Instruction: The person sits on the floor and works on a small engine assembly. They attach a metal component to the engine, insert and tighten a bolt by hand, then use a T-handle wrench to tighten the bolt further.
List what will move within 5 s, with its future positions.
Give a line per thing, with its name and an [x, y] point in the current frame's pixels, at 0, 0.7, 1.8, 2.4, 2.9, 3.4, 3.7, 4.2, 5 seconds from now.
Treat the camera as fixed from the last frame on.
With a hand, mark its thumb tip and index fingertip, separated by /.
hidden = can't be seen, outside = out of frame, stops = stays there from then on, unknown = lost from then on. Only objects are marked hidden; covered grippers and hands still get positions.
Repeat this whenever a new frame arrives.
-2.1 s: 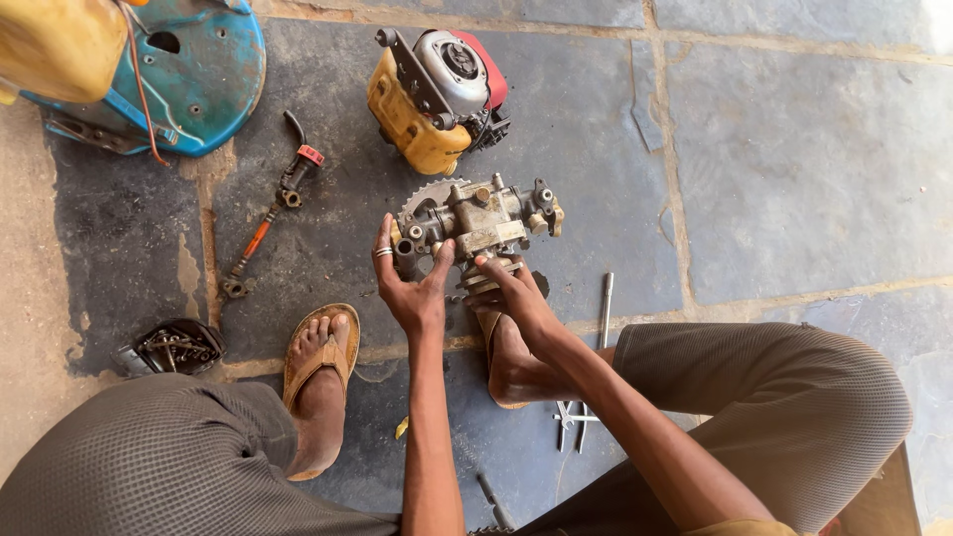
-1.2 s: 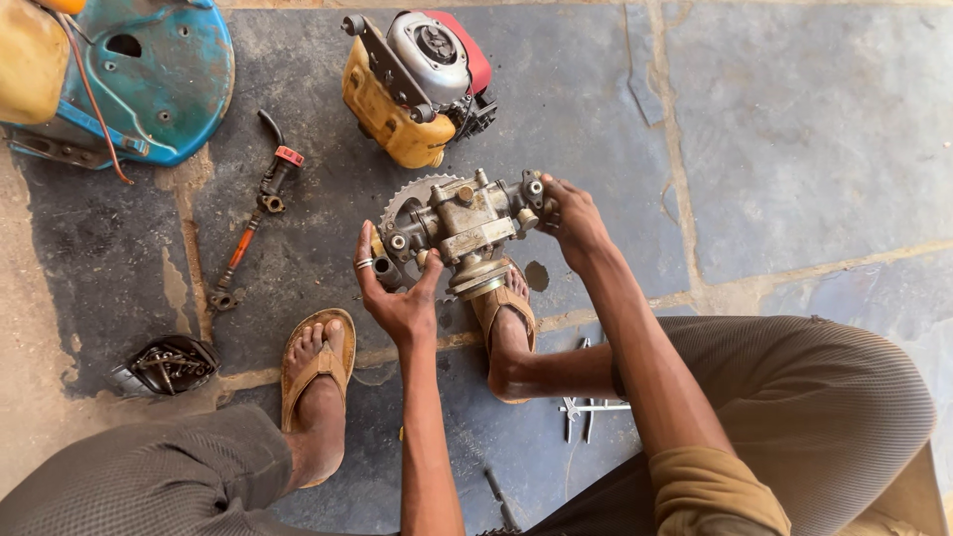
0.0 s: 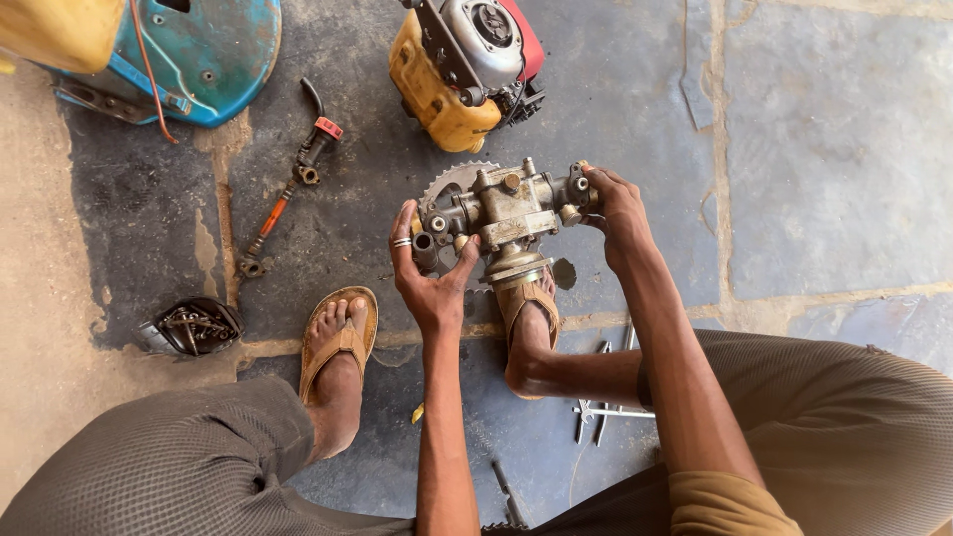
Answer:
metal pump assembly with brass end caps: [506, 210] [510, 210] [524, 210] stops
left hand: [478, 240]/[413, 203] [468, 235]/[426, 195] [455, 255]/[447, 231] [476, 240]/[462, 219] [475, 247]/[460, 212] [483, 208]/[457, 174] [338, 184]/[322, 156] [145, 311]/[130, 305] [302, 276]/[315, 261]
right hand: [590, 169]/[574, 171] [592, 170]/[579, 174] [610, 166]/[591, 175] [617, 163]/[597, 169] [620, 165]/[597, 175] [656, 166]/[629, 172] [678, 125]/[667, 122] [543, 298]/[553, 293] [481, 401]/[474, 369]

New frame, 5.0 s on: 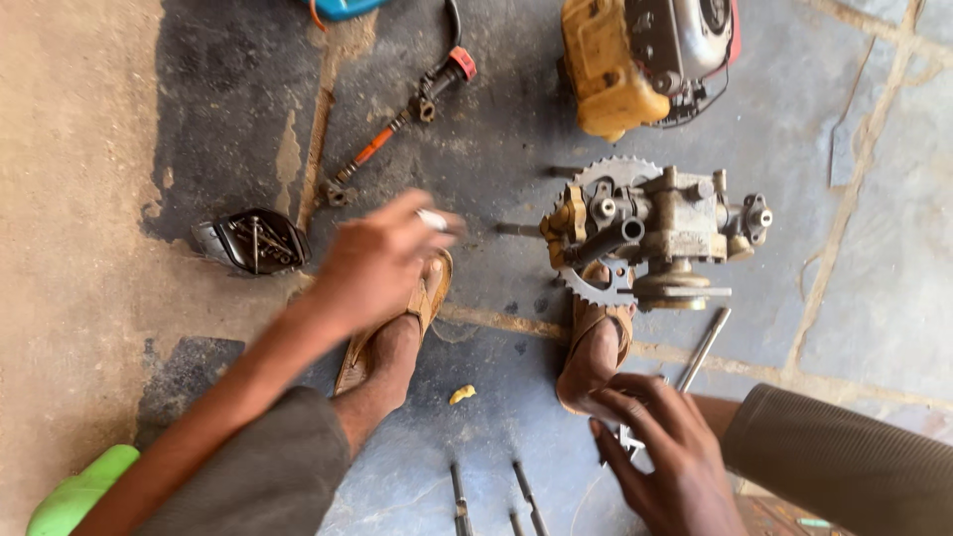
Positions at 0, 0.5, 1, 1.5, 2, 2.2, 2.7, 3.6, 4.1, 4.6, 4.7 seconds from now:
metal pump assembly with brass end caps: [673, 223] [673, 223] [673, 223] [673, 223] [658, 241] [667, 232] [685, 239] [693, 235] [666, 230] [677, 229] [666, 236]
long steel bolt: hidden [556, 234] [564, 233] [571, 233] [552, 232] [549, 241] [544, 248] [552, 260] hidden hidden hidden
left hand: [435, 243]/[452, 230] [552, 247]/[553, 234] [545, 241]/[582, 181] [550, 255]/[565, 214] [560, 241]/[557, 220] [548, 250]/[551, 226] [541, 262]/[554, 243] [537, 277]/[546, 261] [575, 230]/[559, 212] [495, 282]/[493, 285] [508, 280]/[502, 280]
right hand: [599, 432]/[599, 397] [575, 416]/[578, 379] [592, 422]/[586, 387] [599, 360]/[595, 305] [663, 245]/[650, 184] [650, 230]/[635, 178] [638, 260]/[590, 184] [628, 267]/[595, 171] [594, 229]/[572, 176] [633, 242]/[592, 157] [629, 227]/[578, 165]

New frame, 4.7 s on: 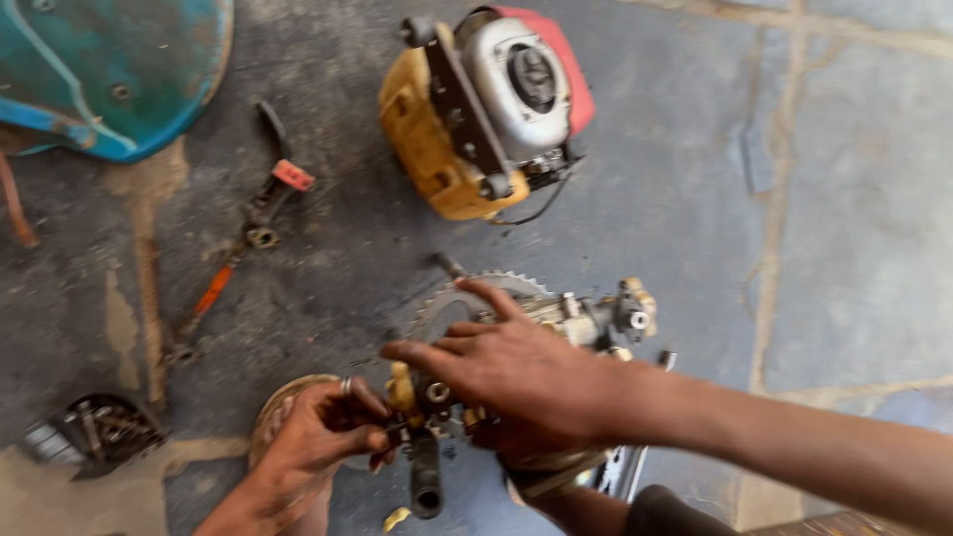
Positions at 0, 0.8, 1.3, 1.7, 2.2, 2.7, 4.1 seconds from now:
metal pump assembly with brass end caps: [524, 365] [527, 365] [521, 370] [508, 372] [488, 370] [485, 370] [501, 378]
long steel bolt: hidden [378, 428] [385, 431] [397, 430] [397, 422] [407, 431] hidden
left hand: [371, 435]/[373, 428] [364, 433]/[358, 430] [370, 438]/[360, 437] [385, 435]/[379, 433] [389, 425]/[385, 420] [375, 455]/[388, 426] [381, 417]/[386, 435]
right hand: [464, 383]/[379, 336] [491, 357]/[476, 335] [483, 361]/[465, 336] [490, 357]/[468, 334] [489, 345]/[464, 322] [484, 347]/[467, 321] [503, 346]/[482, 323]

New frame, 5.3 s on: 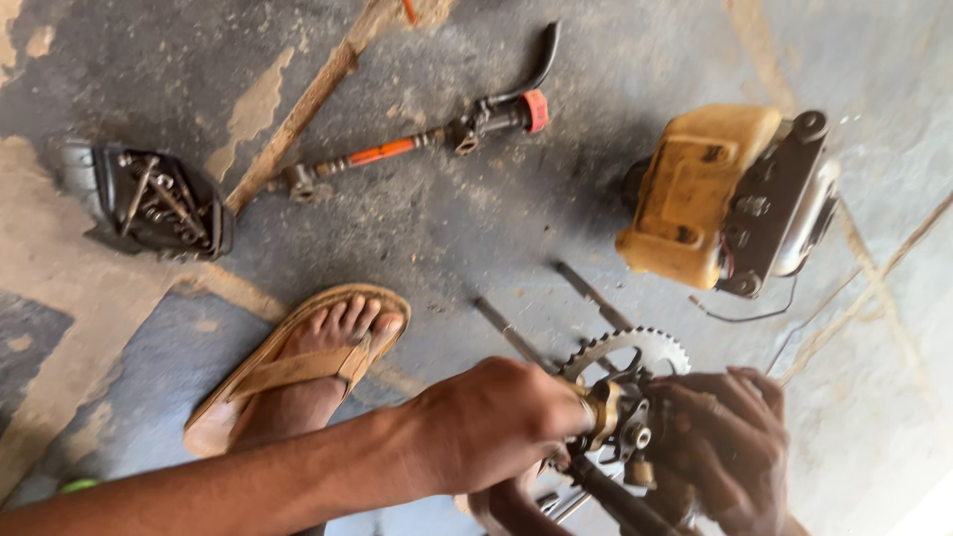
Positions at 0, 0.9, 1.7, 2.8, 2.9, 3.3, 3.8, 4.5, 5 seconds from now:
metal pump assembly with brass end caps: [670, 439] [683, 437] [689, 459] [682, 465] stops
long steel bolt: hidden hidden [499, 442] [510, 441] [525, 443] [539, 445] [542, 448] [537, 446] [556, 448]
left hand: [559, 445]/[560, 434] [577, 478]/[538, 452] [501, 434]/[487, 446] [503, 446]/[503, 429] [518, 450]/[520, 437] [538, 444]/[520, 469] [519, 449]/[529, 436] [522, 440]/[524, 438] [549, 452]/[551, 423]
right hand: [652, 446]/[667, 402] [690, 424]/[666, 381] [686, 452]/[671, 403] [678, 457]/[668, 409] [678, 456]/[668, 408] [685, 454]/[667, 409] stops

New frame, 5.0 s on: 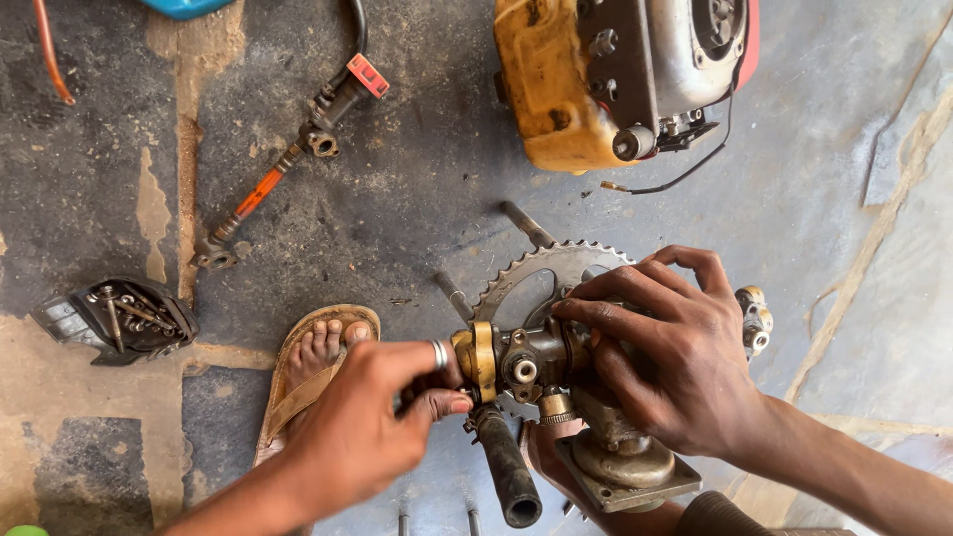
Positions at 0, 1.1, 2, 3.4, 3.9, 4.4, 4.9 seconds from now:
metal pump assembly with brass end caps: [596, 363] [596, 364] [596, 368] [607, 339] [596, 366] [597, 361] [602, 360]
long steel bolt: hidden hidden hidden hidden hidden [380, 357] [437, 325]
left hand: [460, 402]/[459, 371] [451, 430]/[446, 412] [438, 422]/[450, 390] [156, 317]/[166, 307] [125, 305]/[100, 287] [328, 352]/[334, 321] [393, 322]/[389, 302]
right hand: [609, 350]/[565, 309] [607, 353]/[563, 312] [606, 355]/[566, 315] [619, 302]/[584, 279] [599, 336]/[569, 301] [605, 339]/[572, 302] [607, 333]/[574, 303]

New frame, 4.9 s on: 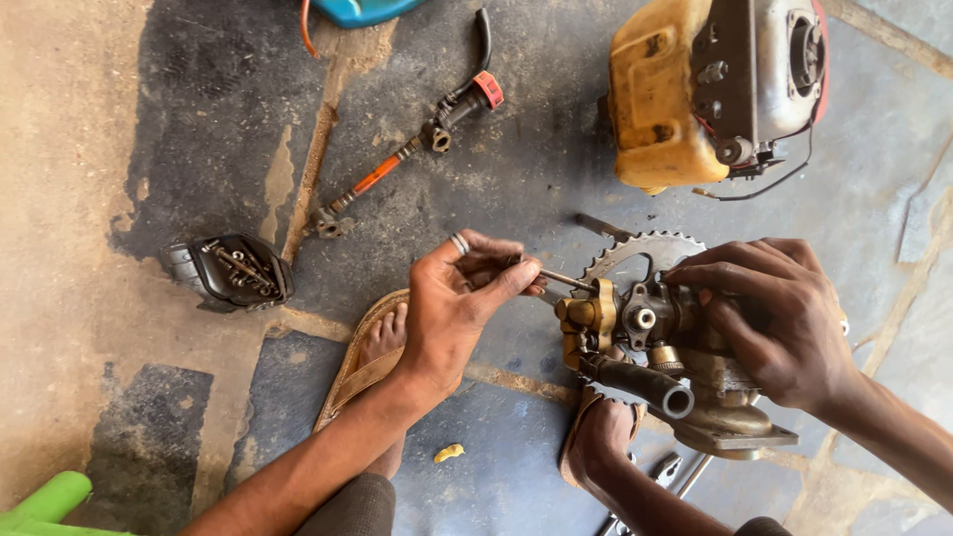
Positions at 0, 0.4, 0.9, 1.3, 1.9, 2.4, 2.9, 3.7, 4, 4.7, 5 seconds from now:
long steel bolt: [563, 278] [568, 287] [575, 286] [578, 287] [579, 286] [588, 286] [585, 285] [587, 284] [585, 283] [588, 283] [596, 286]
left hand: [526, 270]/[519, 256] [558, 291]/[558, 273] [567, 295]/[563, 283] [567, 285]/[565, 294] [573, 272]/[562, 303] [589, 296]/[586, 288] [585, 289]/[570, 287] [588, 287]/[567, 308] [581, 278]/[571, 302] [584, 276]/[575, 306] [603, 295]/[592, 289]
right hand: [714, 302]/[680, 277] [712, 309]/[677, 275] [714, 308]/[676, 277] [710, 312]/[674, 283] [713, 318]/[651, 281] [713, 320]/[663, 276] [712, 320]/[666, 273] stops

